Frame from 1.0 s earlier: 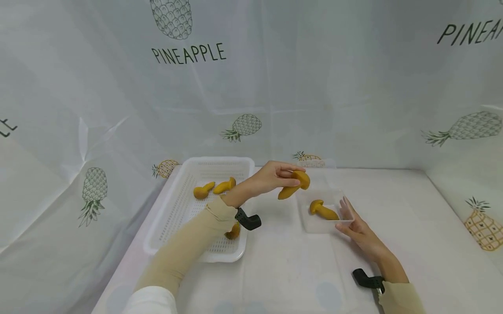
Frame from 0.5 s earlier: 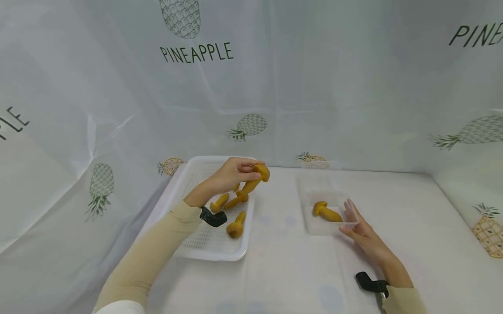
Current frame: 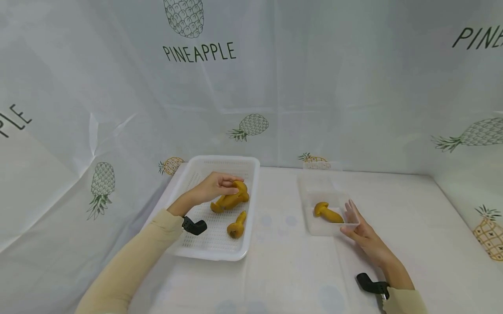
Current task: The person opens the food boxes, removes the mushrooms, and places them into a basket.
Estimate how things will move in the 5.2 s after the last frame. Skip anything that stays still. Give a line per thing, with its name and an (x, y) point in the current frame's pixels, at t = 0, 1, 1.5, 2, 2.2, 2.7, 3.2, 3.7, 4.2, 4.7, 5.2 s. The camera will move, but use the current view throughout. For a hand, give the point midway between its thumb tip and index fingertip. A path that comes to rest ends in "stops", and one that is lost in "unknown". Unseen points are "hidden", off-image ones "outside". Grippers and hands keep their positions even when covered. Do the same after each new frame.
yellow mushroom with tapered stem: (235, 195) (225, 216) stops
left hand: (240, 188) (233, 214) (229, 208) (250, 190) (266, 189) (304, 195) (332, 205) (341, 212) (343, 217) (336, 219) (339, 220)

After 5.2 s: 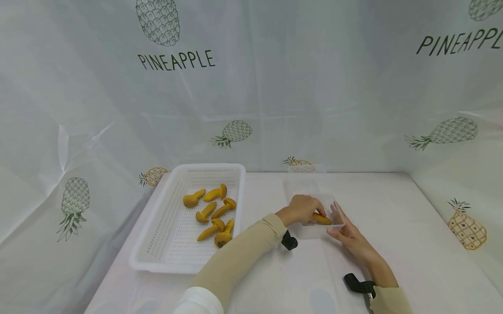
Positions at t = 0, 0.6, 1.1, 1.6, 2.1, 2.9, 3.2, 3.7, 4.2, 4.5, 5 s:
yellow mushroom with thick stem: (319, 219) (320, 219) (322, 218) (323, 211) (313, 197) (278, 184) (265, 184) (233, 187) (211, 194) (202, 197) (196, 204)
left hand: (324, 221) (328, 222) (331, 220) (331, 210) (320, 195) (283, 180) (269, 179) (235, 182) (206, 190) (200, 195) (196, 201)

